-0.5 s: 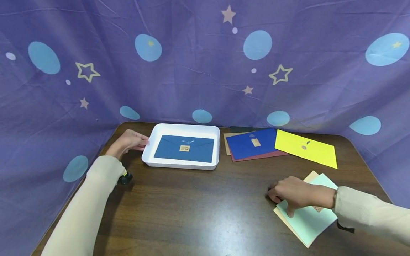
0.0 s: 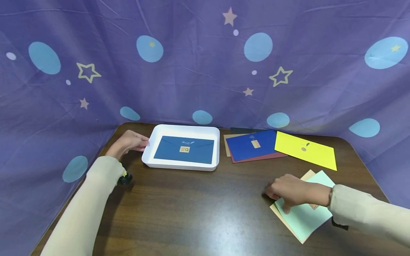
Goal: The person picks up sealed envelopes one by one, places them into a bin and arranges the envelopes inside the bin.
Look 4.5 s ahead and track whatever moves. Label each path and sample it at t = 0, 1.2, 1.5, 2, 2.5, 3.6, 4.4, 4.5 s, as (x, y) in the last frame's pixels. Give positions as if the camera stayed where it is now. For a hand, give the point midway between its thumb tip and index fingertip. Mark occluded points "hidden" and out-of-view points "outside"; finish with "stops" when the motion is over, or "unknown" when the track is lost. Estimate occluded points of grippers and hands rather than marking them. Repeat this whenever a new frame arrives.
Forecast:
mint green envelope: (309, 208) (298, 191) (297, 186) (291, 180) (284, 169) (264, 145) (239, 131) (236, 129)
right hand: (278, 207) (268, 177) (266, 172) (263, 163) (260, 150) (249, 120) (228, 105) (225, 103)

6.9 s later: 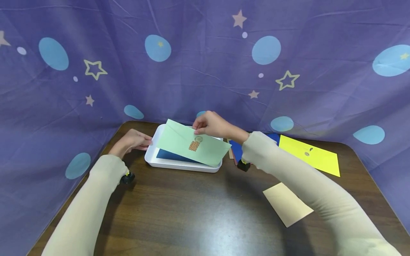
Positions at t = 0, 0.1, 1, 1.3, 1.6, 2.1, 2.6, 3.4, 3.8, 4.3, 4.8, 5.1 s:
mint green envelope: (193, 144) (193, 144) (191, 148) (191, 149) (190, 149) (189, 150) (187, 155) stops
right hand: (189, 133) (188, 133) (183, 134) (183, 134) (182, 134) (184, 134) (184, 136) (189, 133) (201, 133) (224, 135) (245, 148) (259, 162)

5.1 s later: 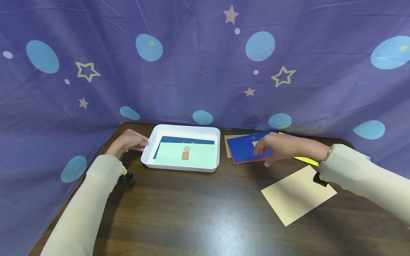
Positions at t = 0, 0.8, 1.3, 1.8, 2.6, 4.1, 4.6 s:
right hand: (255, 161) (286, 179) (293, 181) (294, 179) (296, 178) (298, 176) (300, 175)

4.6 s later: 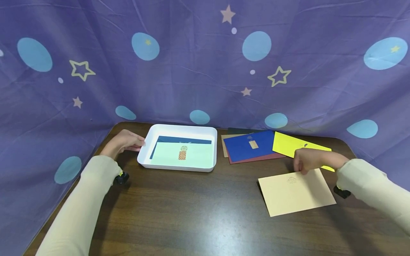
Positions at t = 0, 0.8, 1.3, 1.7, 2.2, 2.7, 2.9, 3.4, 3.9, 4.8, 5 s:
tan envelope: (296, 191) (287, 179) (278, 167) (270, 154) (256, 144) (245, 136) (241, 133) (228, 132) (221, 137) (209, 143) (206, 145)
right hand: (296, 174) (296, 167) (289, 158) (282, 149) (271, 142) (259, 134) (256, 130) (242, 124) (230, 124) (214, 127) (210, 128)

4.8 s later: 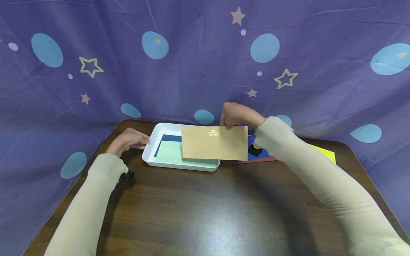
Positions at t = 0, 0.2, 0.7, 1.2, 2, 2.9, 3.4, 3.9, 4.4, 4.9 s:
tan envelope: (215, 143) (212, 145) (207, 148) (198, 147) (189, 146) (186, 146) (187, 148) (187, 149) stops
right hand: (220, 127) (215, 128) (213, 130) (202, 132) (196, 130) (200, 129) (199, 131) (197, 135) stops

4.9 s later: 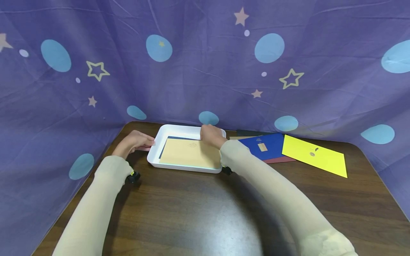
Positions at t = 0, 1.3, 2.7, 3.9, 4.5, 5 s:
right hand: (204, 138) (201, 143) (233, 126) (309, 127) (324, 141) (332, 153)

